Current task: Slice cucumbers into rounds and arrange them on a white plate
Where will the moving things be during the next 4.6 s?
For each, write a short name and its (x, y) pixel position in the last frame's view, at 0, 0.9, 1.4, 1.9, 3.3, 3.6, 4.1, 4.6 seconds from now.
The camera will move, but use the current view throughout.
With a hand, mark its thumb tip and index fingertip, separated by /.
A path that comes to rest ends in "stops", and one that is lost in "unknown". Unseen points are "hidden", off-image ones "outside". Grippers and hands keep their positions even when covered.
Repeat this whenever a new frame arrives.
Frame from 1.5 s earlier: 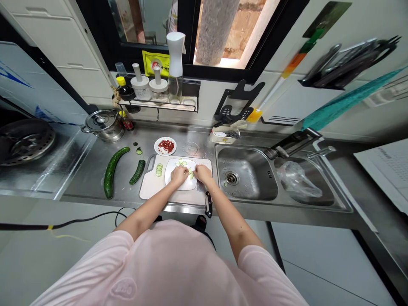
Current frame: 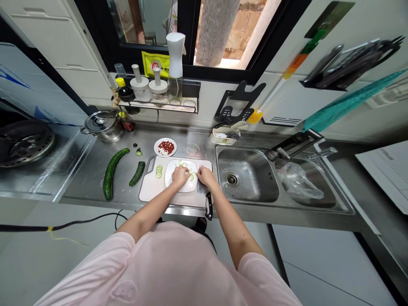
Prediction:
left hand: (190, 174)/(188, 173) (188, 174)/(188, 174) (170, 175)/(170, 174) (153, 176)/(149, 175) (158, 174)/(156, 175) (155, 171)/(154, 171) (157, 167)/(155, 168) (165, 169)/(164, 169)
right hand: (198, 173)/(199, 174) (197, 171)/(197, 173) (192, 179)/(191, 181) (191, 180)/(191, 182) (188, 184)/(188, 188) (188, 185)/(188, 188) (186, 182)/(186, 186) (178, 172)/(176, 172)

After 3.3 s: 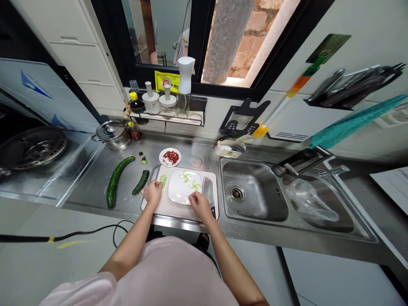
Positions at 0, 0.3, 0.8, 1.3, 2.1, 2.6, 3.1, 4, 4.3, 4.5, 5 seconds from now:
thin cucumber slice: (161, 184) (161, 182) (162, 180) (170, 181) (180, 184) (179, 183) (179, 183) (182, 186) (183, 188) (184, 192) (184, 195)
left hand: (162, 184)/(160, 185) (159, 181)/(158, 181) (161, 177)/(159, 178) (169, 180)/(168, 179) (175, 183)/(180, 190) (176, 182)/(181, 189) (178, 185)/(178, 181) (183, 185)/(180, 181) (184, 187)/(181, 183) (184, 189)/(182, 185) (183, 192)/(183, 189)
right hand: (192, 197)/(192, 201) (192, 197)/(192, 201) (190, 195)/(190, 198) (182, 184)/(180, 184) (184, 183)/(182, 183) (183, 186)/(181, 186) (182, 186)/(181, 186) (185, 189)/(185, 191) (186, 191)/(186, 193) (187, 193)/(186, 197) (187, 197)/(186, 201)

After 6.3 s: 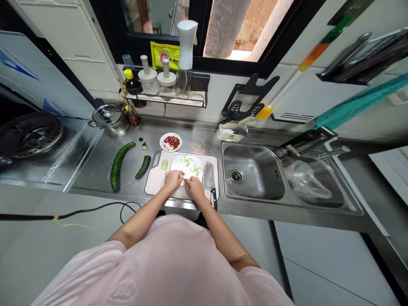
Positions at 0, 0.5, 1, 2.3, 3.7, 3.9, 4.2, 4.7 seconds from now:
left hand: (182, 178)/(184, 175) (183, 178)/(185, 175) (182, 178)/(184, 175) (183, 178)/(184, 175) (164, 168)/(161, 167) (164, 168)/(161, 167) (164, 168)/(162, 167) (167, 164)/(162, 164)
right hand: (186, 182)/(186, 182) (186, 183)/(186, 183) (185, 182)/(186, 183) (185, 181)/(184, 181) (203, 183)/(199, 181) stops

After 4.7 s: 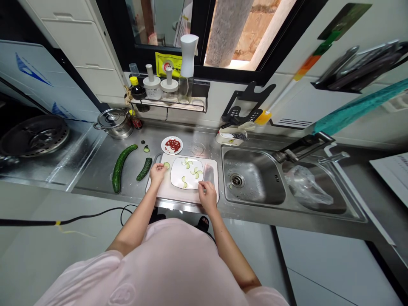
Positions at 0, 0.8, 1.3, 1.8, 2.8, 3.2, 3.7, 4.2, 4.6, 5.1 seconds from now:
thin cucumber slice: (166, 167) (184, 164) (190, 162) (190, 165) (186, 163) (186, 163) (186, 163) (185, 167) (185, 176) (184, 180)
left hand: (168, 166)/(163, 166) (183, 166)/(179, 163) (183, 165)/(189, 175) (183, 160)/(197, 175) (187, 167)/(182, 162) (186, 166)/(180, 161) (186, 165)/(180, 161) (185, 170)/(182, 165) (183, 177)/(181, 175) (182, 181)/(181, 181)
right hand: (201, 185)/(198, 183) (191, 163)/(189, 160) (194, 159)/(193, 161) (194, 162)/(193, 165) (191, 164)/(191, 167) (190, 165)/(190, 168) (191, 164)/(191, 164) (191, 167)/(191, 166) (189, 175)/(189, 175) (188, 179)/(187, 179)

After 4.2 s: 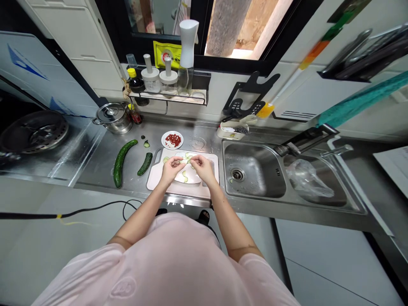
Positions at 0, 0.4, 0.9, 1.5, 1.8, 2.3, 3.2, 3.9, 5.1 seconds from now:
thin cucumber slice: (186, 161) (186, 170) (185, 174) stops
left hand: (185, 164)/(183, 160) (184, 171)/(182, 169) (183, 175)/(182, 175) (182, 176)/(182, 175) (182, 175)/(182, 176) (184, 176)/(184, 176) (184, 175)/(184, 174) stops
right hand: (192, 161)/(191, 161) (190, 169)/(189, 169) (189, 174)/(188, 174) stops

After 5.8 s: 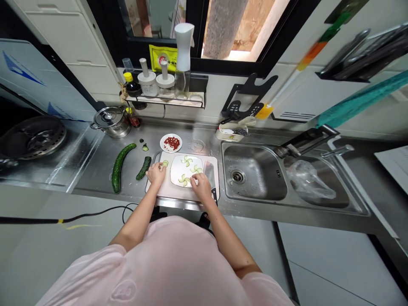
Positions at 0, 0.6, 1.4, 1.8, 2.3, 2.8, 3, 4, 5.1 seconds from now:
thin cucumber slice: (164, 164) (164, 164) (175, 160) (186, 165) (187, 165) (187, 165) (187, 166) (184, 160) (181, 162)
left hand: (164, 167)/(162, 165) (164, 167)/(162, 165) (174, 161)/(170, 160) (185, 169)/(182, 168) (186, 169)/(184, 165) (182, 162)/(185, 173) (181, 160)/(188, 171) (186, 164)/(182, 159) (179, 163)/(178, 159)
right hand: (193, 178)/(192, 179) (195, 181)/(195, 182) (195, 173)/(193, 174) (190, 167)/(187, 163) (191, 166)/(189, 168) (192, 161)/(191, 164) (191, 163)/(189, 165) (189, 164)/(189, 165) (183, 165)/(183, 167)

